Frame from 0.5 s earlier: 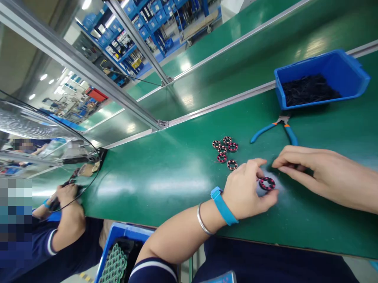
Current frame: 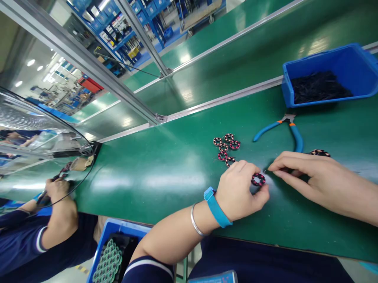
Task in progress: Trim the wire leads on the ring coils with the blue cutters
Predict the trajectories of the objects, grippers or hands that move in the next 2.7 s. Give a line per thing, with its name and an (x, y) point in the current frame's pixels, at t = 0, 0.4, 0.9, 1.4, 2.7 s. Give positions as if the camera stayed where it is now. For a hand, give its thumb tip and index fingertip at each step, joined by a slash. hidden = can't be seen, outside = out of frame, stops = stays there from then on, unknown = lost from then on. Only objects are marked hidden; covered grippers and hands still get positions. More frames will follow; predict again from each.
left hand: (269, 188)/(260, 178) (262, 184)/(265, 181) (262, 185)/(265, 183) (262, 184)/(263, 184) (264, 185)/(264, 169)

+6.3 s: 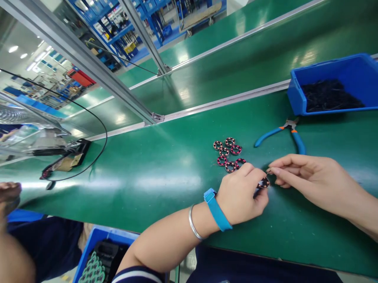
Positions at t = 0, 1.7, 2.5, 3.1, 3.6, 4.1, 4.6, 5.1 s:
black and copper ring coil: (262, 183) (261, 181) (250, 176) (240, 166) stops
black and copper ring coil: (360, 196) (360, 196) (360, 196) (360, 196) (334, 197) (272, 185) stops
left hand: (264, 189)/(264, 186) (261, 188)/(263, 178) (250, 173)/(249, 163) (296, 209)/(298, 179) (332, 200)/(335, 188) (288, 204)/(275, 167) (271, 171)/(255, 182) unknown
right hand: (271, 171)/(265, 172) (270, 175)/(264, 182) (246, 172)/(249, 168) (309, 89)/(312, 89) (299, 99)/(308, 94) (311, 89)/(311, 102) (266, 171)/(268, 179) (256, 163)/(254, 157)

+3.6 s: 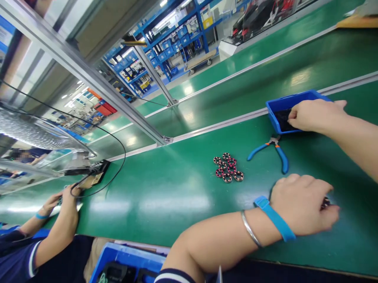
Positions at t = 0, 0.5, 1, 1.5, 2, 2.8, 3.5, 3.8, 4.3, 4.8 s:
black and copper ring coil: (325, 203) (266, 193) (266, 193) (266, 193) (259, 191) (259, 198) (259, 199) (257, 197) (258, 199) (260, 198)
left hand: (326, 207)/(327, 195) (282, 210)/(266, 176) (255, 177)/(251, 190) unknown
right hand: (286, 119)/(293, 114) (285, 113)/(289, 122) (257, 179)/(258, 186) (246, 172)/(246, 168) (249, 158)/(248, 152) (268, 188)/(272, 203) (262, 186)/(268, 199) (259, 191)/(267, 203) (263, 196)/(259, 202) (269, 204)/(264, 201)

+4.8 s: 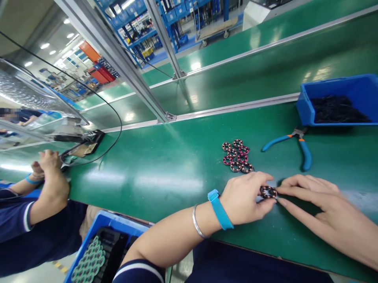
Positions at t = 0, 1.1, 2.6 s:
black and copper ring coil: (268, 192) (279, 185) (274, 182)
left hand: (272, 203)/(274, 183) (273, 171)/(248, 185) (283, 199)/(272, 182)
right hand: (279, 199)/(270, 195) (279, 186)/(270, 186) (273, 184)/(268, 187)

